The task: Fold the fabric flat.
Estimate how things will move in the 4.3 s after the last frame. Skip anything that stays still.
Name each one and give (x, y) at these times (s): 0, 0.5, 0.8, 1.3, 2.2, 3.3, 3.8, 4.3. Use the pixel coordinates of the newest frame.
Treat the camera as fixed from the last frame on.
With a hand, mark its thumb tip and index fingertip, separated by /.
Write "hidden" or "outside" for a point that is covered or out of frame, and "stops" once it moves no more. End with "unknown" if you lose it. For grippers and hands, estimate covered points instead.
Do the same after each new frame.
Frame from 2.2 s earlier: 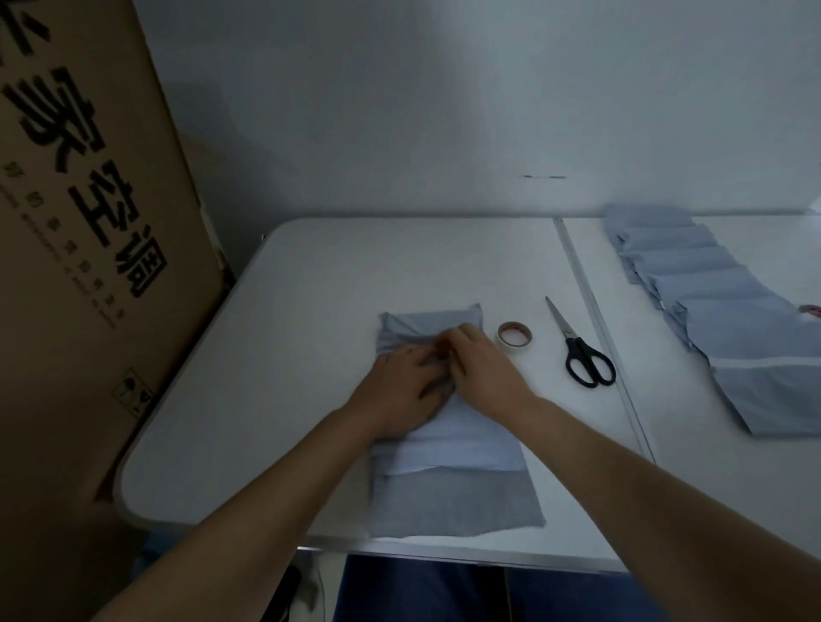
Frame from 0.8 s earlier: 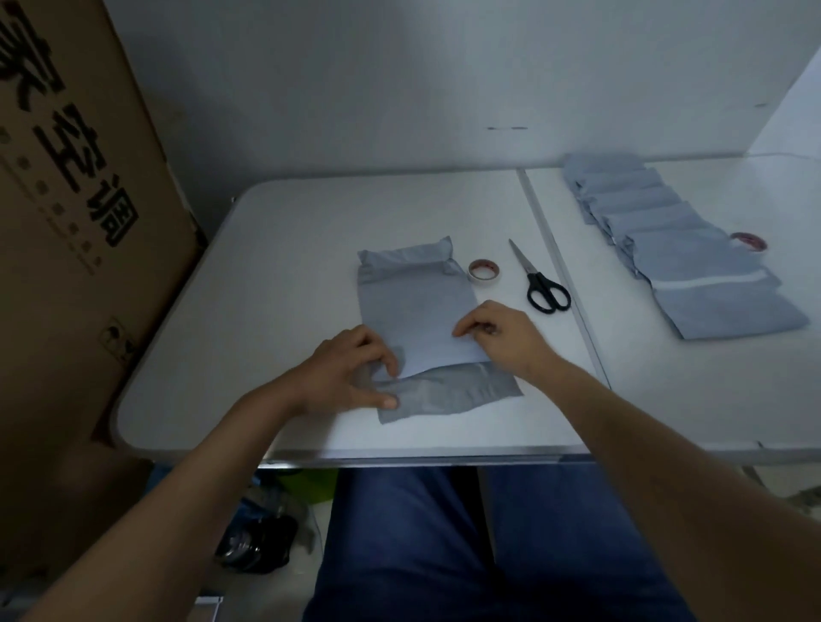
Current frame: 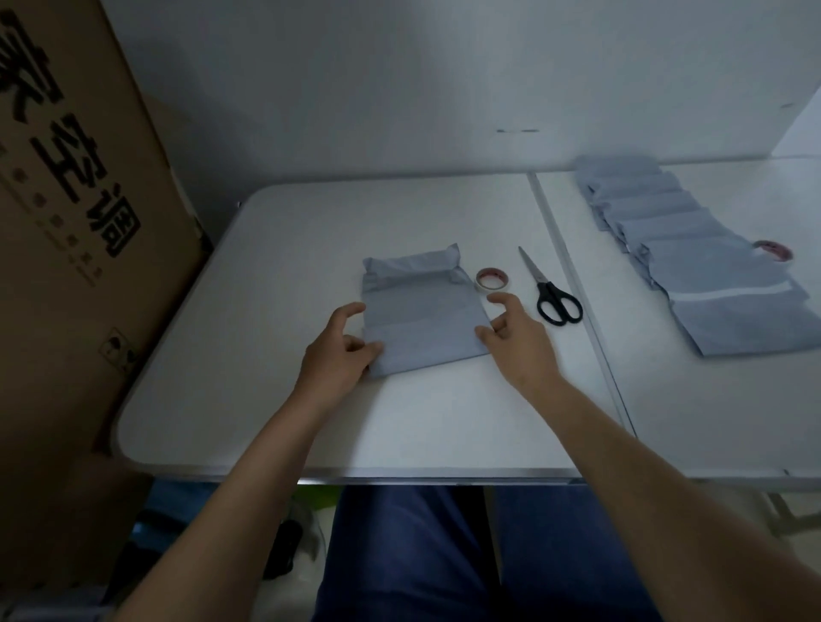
left hand: (383, 340)/(367, 308) (375, 338)/(382, 339) (379, 338)/(386, 330) (379, 346)/(379, 330) (407, 332)/(408, 305) (420, 356)/(418, 317) (413, 359)/(402, 319) (406, 369)/(380, 322)
right hand: (480, 327)/(489, 299) (489, 341)/(473, 315) (501, 348)/(484, 310) (467, 330)/(455, 301) (427, 378)/(428, 328) (421, 353)/(425, 315) (428, 359)/(441, 316) (431, 361)/(441, 317)

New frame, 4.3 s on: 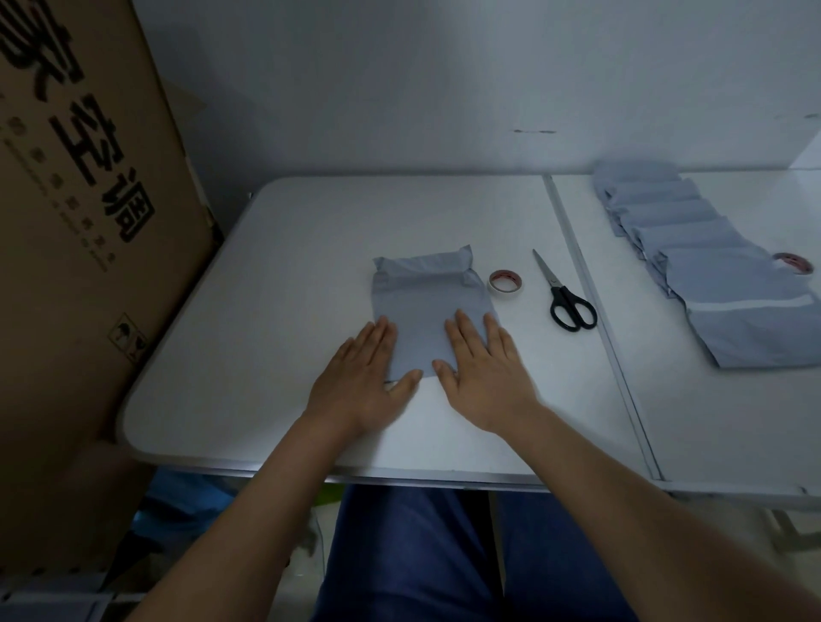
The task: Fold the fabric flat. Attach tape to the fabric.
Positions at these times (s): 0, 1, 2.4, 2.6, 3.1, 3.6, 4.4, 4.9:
white tape roll with red core: (505, 282) (506, 281) (460, 259) (456, 255) (445, 250) (454, 260) (441, 263) (427, 266)
left hand: (416, 368)/(391, 319) (397, 293)/(391, 264) (449, 252)/(452, 252) (444, 256)/(452, 259) (446, 260)/(453, 271) (441, 259)/(451, 250) (426, 256)/(424, 249) (422, 263)/(405, 266)
right hand: (443, 361)/(453, 316) (503, 289)/(500, 283) (466, 249)/(458, 259) (459, 242)/(446, 254) (454, 268)/(435, 257) (464, 251)/(447, 259) (443, 263)/(430, 271) (437, 290)/(425, 285)

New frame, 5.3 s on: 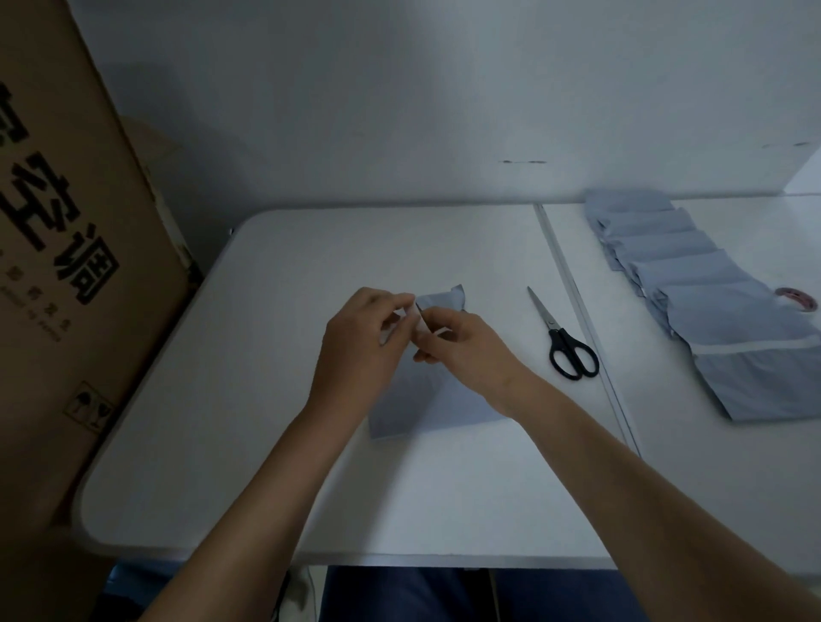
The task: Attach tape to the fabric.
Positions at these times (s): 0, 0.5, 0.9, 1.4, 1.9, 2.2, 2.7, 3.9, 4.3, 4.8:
white tape roll with red core: (413, 323) (427, 319) (434, 327) (426, 343) (416, 340) (416, 337) (408, 330) (431, 323) (411, 313) (388, 320)
left hand: (408, 310)/(409, 295) (412, 318)/(414, 321) (418, 320)/(418, 320) (410, 334)/(423, 318) (400, 332)/(410, 314) (403, 337)/(414, 311) (400, 319)/(410, 309) (394, 317)/(389, 325) (384, 305)/(383, 316) (361, 327)/(365, 337)
right hand: (410, 324)/(401, 328) (418, 322)/(415, 334) (435, 328)/(421, 346) (432, 342)/(424, 359) (417, 340)/(406, 351) (417, 342)/(404, 350) (415, 344)/(397, 341) (415, 317)/(424, 334) (419, 292)/(408, 310) (395, 296)/(377, 321)

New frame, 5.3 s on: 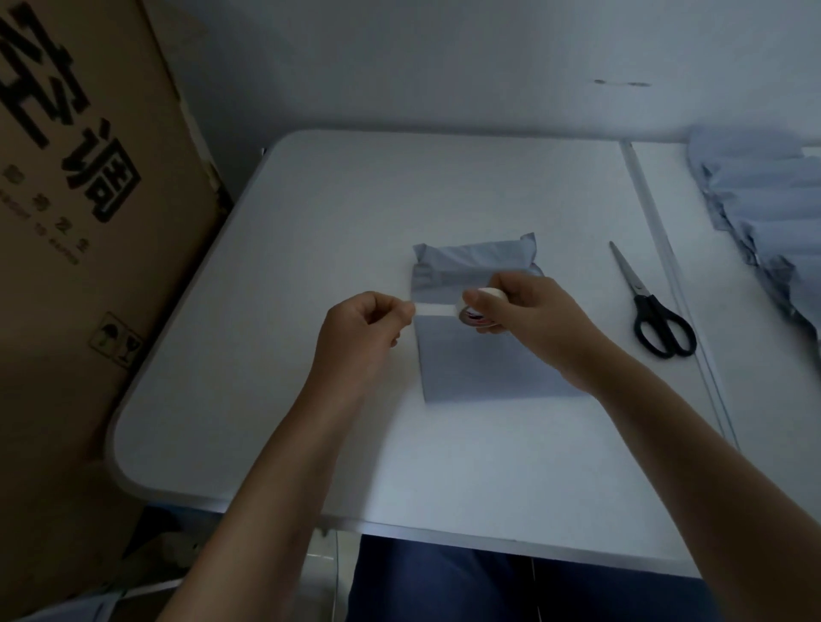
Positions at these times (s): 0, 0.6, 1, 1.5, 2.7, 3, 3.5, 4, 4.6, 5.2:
white tape roll with red core: (482, 308) (477, 315) (475, 318) (473, 321) (473, 320) (473, 314) (460, 318) (470, 321) (490, 322) (501, 323)
left hand: (409, 304)/(407, 317) (412, 319)/(406, 335) (413, 326)/(405, 343) (412, 330)/(402, 349) (421, 327)/(427, 325) (427, 345)/(435, 338) (425, 352)/(434, 344) stops
right hand: (469, 291)/(485, 317) (460, 297)/(473, 319) (455, 304)/(471, 324) (450, 311)/(471, 324) (446, 312)/(470, 324) (444, 307)/(464, 326) (434, 298)/(453, 306) (446, 306)/(471, 311) (463, 305)/(489, 308) (472, 310)/(497, 312)

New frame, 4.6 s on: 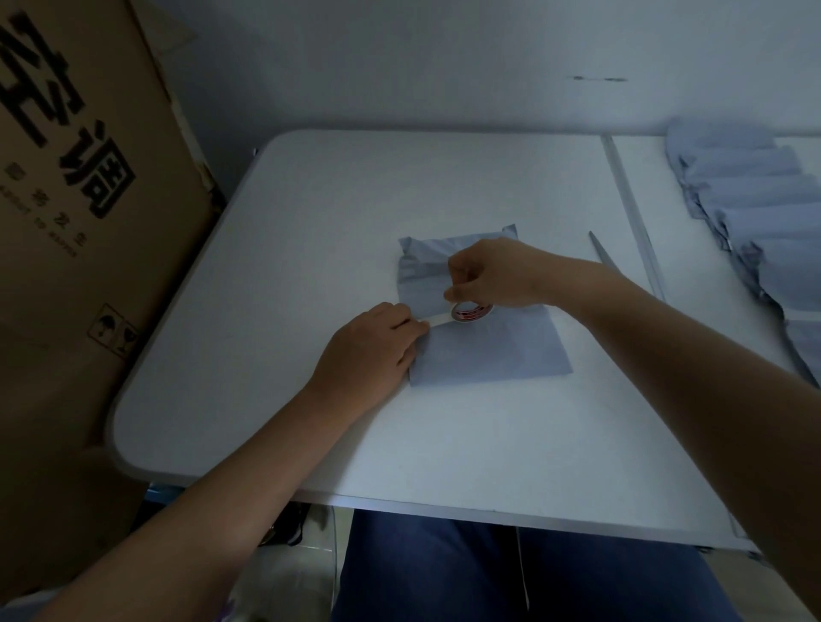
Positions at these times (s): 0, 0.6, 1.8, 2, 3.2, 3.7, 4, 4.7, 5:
white tape roll with red core: (471, 308) (481, 309) (479, 306) (487, 306) (500, 309) (501, 305) (510, 305) (535, 304) (537, 301)
left hand: (409, 342)/(417, 332) (407, 341)/(420, 330) (439, 331)/(445, 326) (438, 331)/(444, 326) (431, 330)/(456, 316) (461, 327)/(463, 324) stops
right hand: (445, 293)/(469, 294) (454, 298)/(477, 298) (468, 284)/(487, 297) (471, 284)/(485, 294) (491, 282)/(495, 297) (493, 282)/(500, 288) (498, 284)/(506, 287) (513, 293)/(526, 291) (521, 298)/(535, 297)

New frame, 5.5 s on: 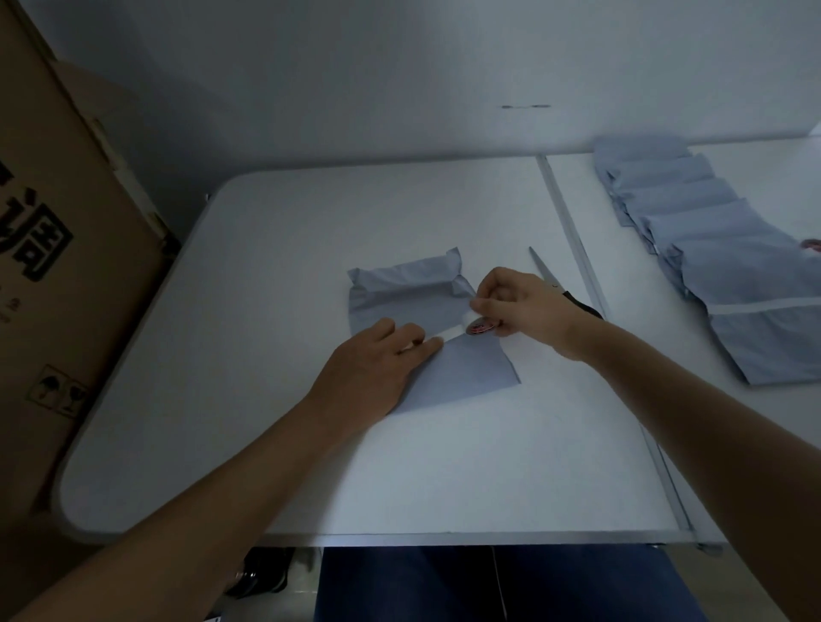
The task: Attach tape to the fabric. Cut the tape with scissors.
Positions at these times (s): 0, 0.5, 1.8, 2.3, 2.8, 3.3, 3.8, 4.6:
white tape roll with red core: (482, 322) (495, 319) (509, 316) (515, 314) (510, 315) (516, 314) stops
left hand: (402, 358)/(434, 338) (410, 358)/(433, 339) (436, 344)/(439, 338) (437, 347)/(453, 335) (436, 353)/(471, 331) (441, 349)/(471, 334) (441, 351)/(485, 320) (475, 334)/(486, 328)
right hand: (469, 303)/(479, 307) (477, 307)/(494, 291) (498, 288)/(508, 304) (497, 298)/(512, 300) (493, 295)/(504, 306) (500, 296)/(512, 301) (498, 296)/(511, 303) (580, 324)/(594, 313)

